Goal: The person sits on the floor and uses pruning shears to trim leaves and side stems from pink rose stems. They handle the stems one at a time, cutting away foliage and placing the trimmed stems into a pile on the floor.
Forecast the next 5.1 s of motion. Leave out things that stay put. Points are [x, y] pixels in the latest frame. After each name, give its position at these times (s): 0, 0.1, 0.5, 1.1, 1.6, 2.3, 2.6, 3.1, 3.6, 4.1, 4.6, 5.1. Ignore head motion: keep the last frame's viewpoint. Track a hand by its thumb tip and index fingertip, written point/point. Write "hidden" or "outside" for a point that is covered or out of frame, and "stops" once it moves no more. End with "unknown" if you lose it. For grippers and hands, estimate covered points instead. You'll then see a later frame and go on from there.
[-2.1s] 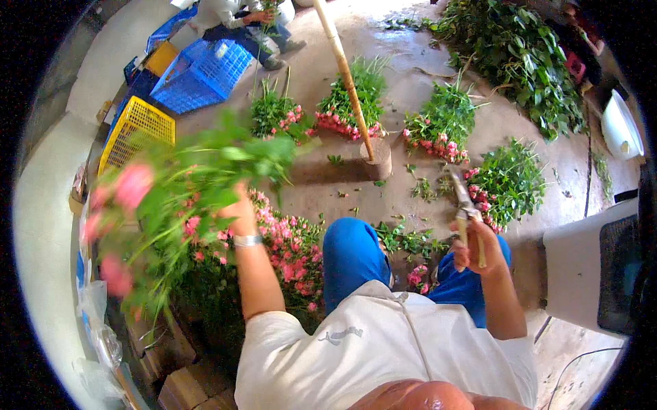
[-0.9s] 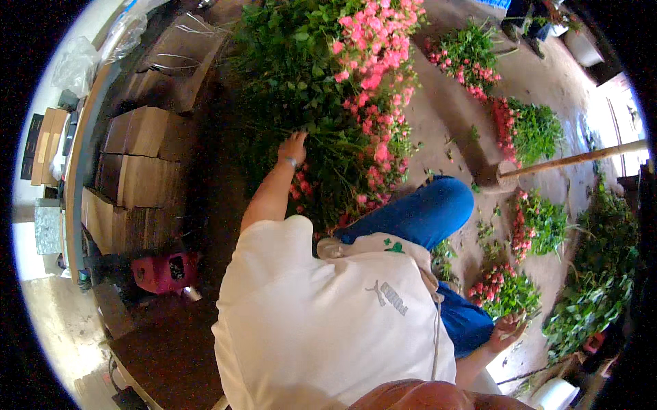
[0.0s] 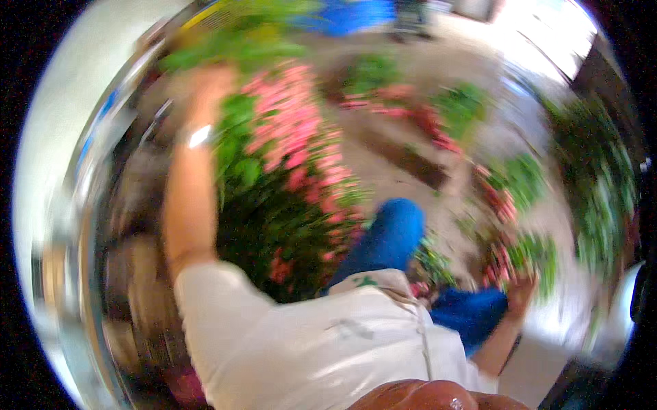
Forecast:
pruning shears with cream handles: [528, 279] [525, 280] [527, 267] [524, 264] [515, 254] [468, 155] [468, 154] [500, 247] [499, 282] [519, 275] [524, 279] [530, 280]
pink rose stem: [234, 43] outside [390, 63] [446, 103] [444, 100] [445, 110] [453, 113] [334, 79] hidden hidden hidden hidden
pink rose stem with green buds: hidden hidden hidden hidden hidden hidden hidden hidden hidden hidden [273, 195] [355, 88]
left hand: [241, 87]/[234, 73] [259, 46]/[253, 33] [401, 73]/[400, 79] [443, 125]/[441, 119] [446, 113]/[440, 111] [448, 142]/[451, 130] [446, 146]/[446, 138] [367, 84]/[364, 67] [327, 135]/[323, 130] [267, 256]/[270, 240] [242, 199]/[236, 181] outside
right hand: [537, 271]/[525, 257] [532, 270]/[518, 258] [529, 265]/[522, 258] [532, 258]/[519, 251] [526, 253]/[512, 244] [476, 163]/[446, 176] [473, 159]/[447, 174] [503, 258]/[476, 261] [512, 276]/[491, 271] [530, 271]/[516, 263] [531, 275]/[519, 265] [532, 285]/[520, 271]

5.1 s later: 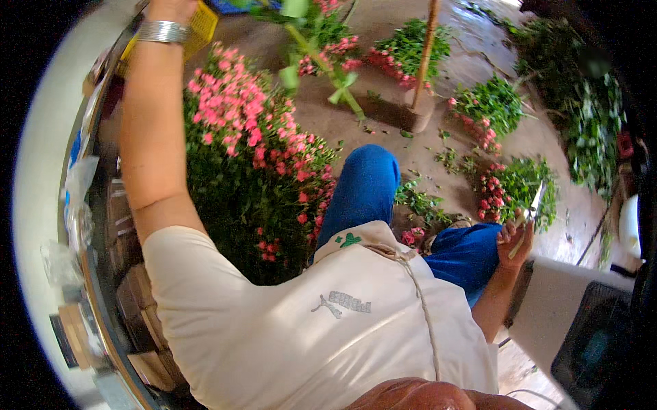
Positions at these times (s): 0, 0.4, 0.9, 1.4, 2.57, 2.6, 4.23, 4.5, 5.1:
pruning shears with cream handles: [530, 216] [528, 213] [509, 198] [461, 65] [473, 67] [472, 67] [490, 99] [477, 104] [478, 101]
pink rose stem with green buds: [298, 36] [382, 15] [403, 11] [398, 15] [396, 23] [396, 23] [421, 38] stops
left hand: outside [384, 44]/[380, 43] [402, 48]/[403, 46] [418, 51]/[425, 54] [411, 73]/[416, 76] [411, 73]/[416, 76] [427, 84]/[427, 80] [428, 86]/[430, 80] [427, 89]/[427, 86]
right hand: [532, 223]/[517, 207] [529, 218]/[516, 206] [519, 201]/[499, 192] [474, 73]/[432, 78] [491, 85]/[449, 100] [490, 84]/[448, 99] [498, 110]/[465, 129] [493, 117]/[462, 142] [492, 111]/[461, 135]

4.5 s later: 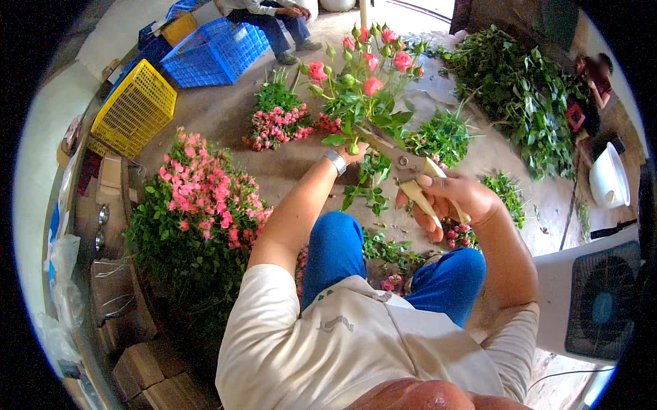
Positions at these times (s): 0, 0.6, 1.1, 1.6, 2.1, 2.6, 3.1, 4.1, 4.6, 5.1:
pruning shears with cream handles: [409, 166] [410, 161] [412, 157] [436, 156] [429, 148] [417, 170] [406, 143] [406, 140] [431, 144] [427, 138]
pink rose stem with green buds: [362, 105] [365, 102] [367, 101] [374, 99] [376, 100] [370, 97] [377, 98] [378, 86] [371, 85] [372, 85]
left hand: [373, 146]/[374, 139] [374, 148]/[374, 145] [370, 150]/[372, 147] [379, 138]/[382, 138] [379, 139]/[383, 133] [370, 142]/[371, 134] [379, 149]/[381, 137] [385, 130]/[376, 117] [378, 128]/[369, 122] [379, 129]/[368, 119]
right hand: [423, 174]/[402, 201] [423, 166]/[402, 194] [426, 165]/[405, 192] [452, 165]/[418, 193] [443, 158]/[412, 183] [427, 181]/[398, 200] [416, 149]/[386, 166] [414, 145]/[385, 158] [444, 153]/[407, 164] [442, 148]/[405, 160]

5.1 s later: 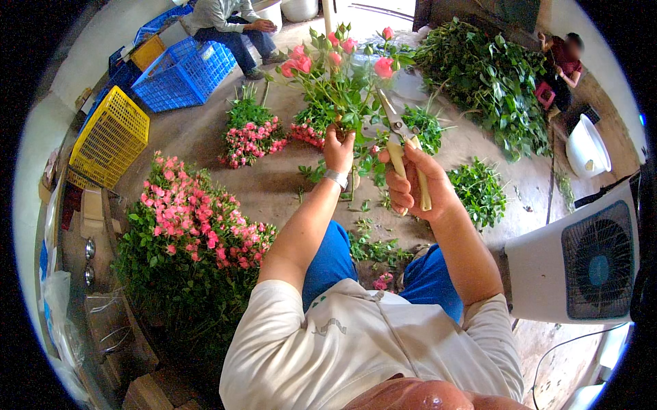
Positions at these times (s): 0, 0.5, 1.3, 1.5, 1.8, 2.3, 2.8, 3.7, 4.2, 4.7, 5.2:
pruning shears with cream handles: [399, 133] [397, 137] [399, 118] [398, 123] [359, 129] [372, 121] [377, 119] [376, 123] [432, 172] [459, 230] [468, 214]
pink rose stem with green buds: [341, 90] [340, 89] [342, 93] [343, 93] [331, 93] [337, 90] [342, 93] [312, 107] [248, 113] hidden hidden
left hand: [352, 132]/[340, 124] [354, 133]/[342, 124] [357, 135]/[346, 132] [359, 135]/[347, 131] [341, 141]/[335, 138] [352, 139]/[347, 132] [358, 146]/[353, 135] [329, 128]/[334, 127] [279, 138]/[274, 130] [261, 160]/[255, 151] [235, 319]/[236, 306]
right hand: [415, 140]/[381, 156] [414, 146]/[383, 163] [410, 126]/[378, 143] [411, 135]/[376, 153] [373, 134]/[335, 158] [388, 127]/[354, 150] [393, 129]/[364, 150] [388, 131]/[361, 156] [439, 177]/[413, 193] [465, 216]/[449, 217] [474, 208]/[458, 208]

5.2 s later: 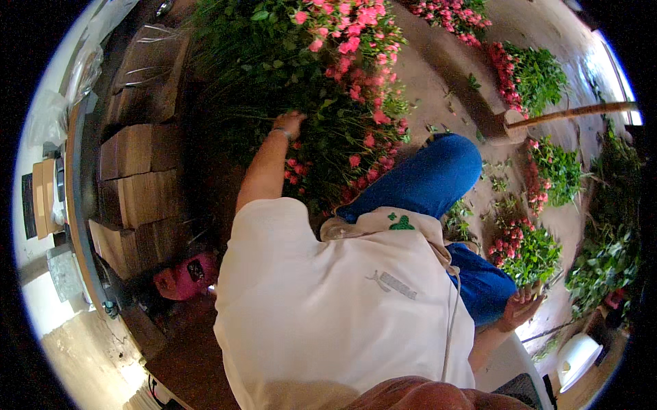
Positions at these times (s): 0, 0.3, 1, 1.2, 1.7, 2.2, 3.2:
pruning shears with cream handles: [536, 292] [534, 295] [535, 306] [535, 305] [537, 300] [580, 226] [586, 213]
pink rose stem: hidden [334, 117] [582, 70] [579, 57] [575, 85] [566, 91] [534, 63]
left hand: [289, 129]/[302, 118] [302, 121]/[304, 107] unknown
right hand: [542, 295]/[538, 280] [539, 301]/[537, 285] [534, 309]/[535, 291] [532, 311]/[534, 295] [535, 305]/[536, 289] [582, 238]/[561, 225] [586, 227]/[565, 209]

